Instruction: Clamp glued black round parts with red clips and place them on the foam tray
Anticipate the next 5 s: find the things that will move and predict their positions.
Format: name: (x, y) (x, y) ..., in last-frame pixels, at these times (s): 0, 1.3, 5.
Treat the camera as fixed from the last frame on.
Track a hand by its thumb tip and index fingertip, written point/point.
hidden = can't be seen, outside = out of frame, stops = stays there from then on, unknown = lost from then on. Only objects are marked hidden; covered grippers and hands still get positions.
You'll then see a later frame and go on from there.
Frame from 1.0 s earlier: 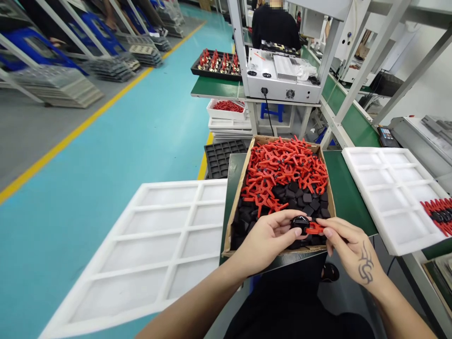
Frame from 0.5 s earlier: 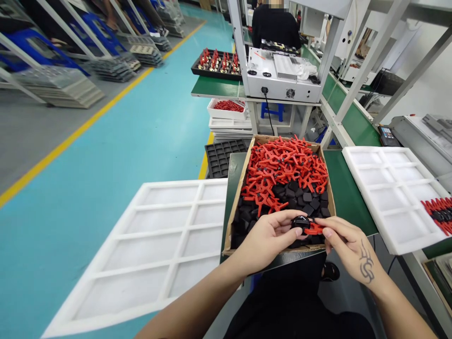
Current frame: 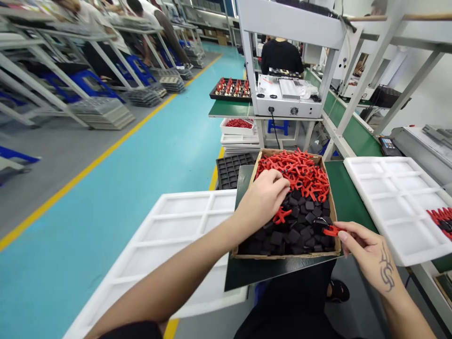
black round part: (321, 224) (335, 236) hidden
red spring clip: (333, 231) (349, 244) hidden
left hand: (291, 190)/(293, 194) (322, 233)/(317, 224) unknown
right hand: (338, 233)/(331, 227) (362, 248)/(351, 239) unknown

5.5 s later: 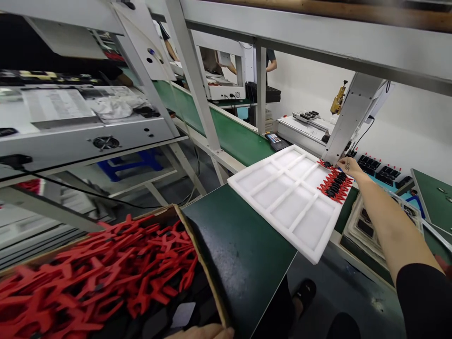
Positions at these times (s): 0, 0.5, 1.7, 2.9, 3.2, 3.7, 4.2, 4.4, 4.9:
right hand: (335, 164)/(337, 161) (361, 220)/(354, 221) outside unknown

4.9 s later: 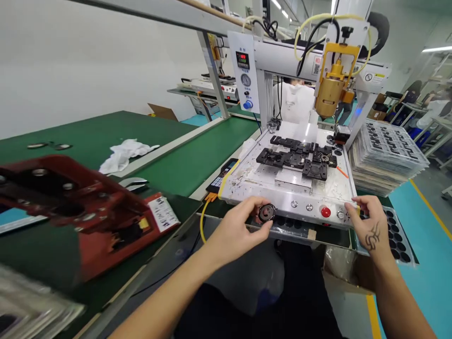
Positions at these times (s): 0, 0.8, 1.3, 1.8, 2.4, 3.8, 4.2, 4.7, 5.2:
black round part: (266, 214) (286, 251) (284, 250) (292, 238) (266, 257) (247, 273) stops
black round cover disc: hidden hidden hidden (314, 243) (286, 247) (247, 272) stops
left hand: (268, 222)/(270, 207) (282, 258)/(291, 246) (282, 258)/(289, 247) (292, 245)/(296, 235) (274, 271)/(268, 248) (238, 277)/(250, 254) (238, 279)/(251, 254) (247, 279)/(255, 254) (246, 285)/(249, 254)
right hand: (346, 202)/(351, 199) (297, 239)/(292, 232) (298, 269)/(291, 269) (318, 246)/(317, 247) (285, 246)/(291, 246) (255, 266)/(263, 271) (253, 266)/(261, 272) (255, 267)/(263, 273) (252, 272)/(246, 266)

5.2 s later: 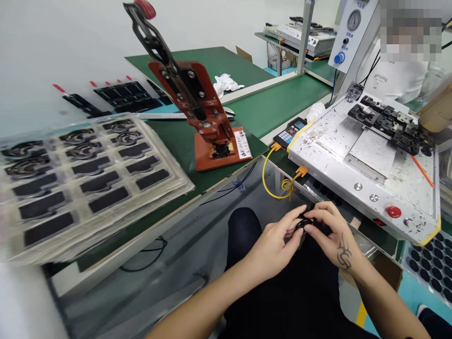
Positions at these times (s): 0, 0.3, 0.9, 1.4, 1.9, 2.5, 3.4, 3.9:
black round part: (305, 224) (303, 215) (290, 219) (189, 249) hidden hidden hidden hidden
black round cover disc: (305, 223) (303, 213) (290, 217) (187, 247) hidden hidden hidden hidden
left hand: (301, 232)/(308, 208) (301, 224)/(296, 197) (288, 223)/(287, 226) (194, 260)/(200, 238) unknown
right hand: (308, 224)/(305, 217) (305, 217)/(308, 217) (293, 219)/(292, 217) (207, 242)/(193, 240) unknown

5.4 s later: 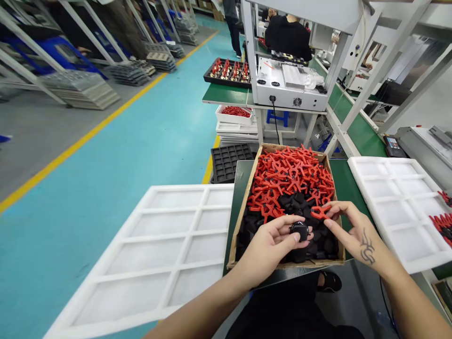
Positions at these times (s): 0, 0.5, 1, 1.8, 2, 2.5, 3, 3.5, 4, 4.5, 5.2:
black round part: (299, 230) (303, 231) (303, 232) (305, 238) (313, 238) (345, 236) (349, 238) (347, 241) (344, 250) (341, 249) (339, 248)
black round cover disc: (299, 226) (303, 228) (303, 229) (305, 235) (314, 235) (346, 231) (350, 233) (347, 235) (344, 244) (341, 245) (339, 244)
black square pad: (300, 234) (303, 236) (303, 237) (305, 241) (314, 243) (345, 240) (350, 241) (347, 244) (345, 253) (342, 253) (341, 253)
red spring clip: (321, 212) (320, 236) (317, 238) (319, 243) (328, 246) (359, 245) (363, 247) (360, 250) (353, 254) (351, 255) (349, 254)
red spring clip: hidden hidden hidden hidden hidden hidden (302, 174) (320, 236) (325, 245) stops
left hand: (307, 233)/(306, 221) (308, 237)/(310, 223) (309, 239)/(311, 225) (312, 246)/(314, 230) (316, 246)/(321, 229) (302, 161)/(298, 163) (308, 174)/(299, 179) (315, 231)/(302, 234) (321, 240)/(312, 235) stops
right hand: (327, 220)/(327, 214) (329, 239)/(324, 234) (324, 239)/(319, 235) (322, 247)/(317, 240) (330, 248)/(326, 243) (369, 247)/(359, 241) (375, 250)/(363, 244) (373, 253)/(362, 246) (365, 256)/(355, 251) (360, 257)/(351, 251) (358, 256)/(351, 251)

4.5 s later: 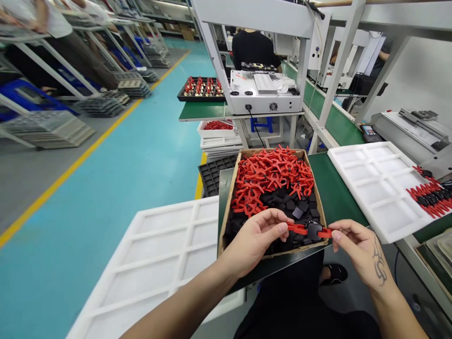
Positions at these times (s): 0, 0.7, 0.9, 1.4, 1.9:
right hand: (331, 232)/(328, 230) (329, 232)/(327, 229) (331, 231)/(327, 230) (331, 233)/(328, 230) (331, 243)/(329, 232)

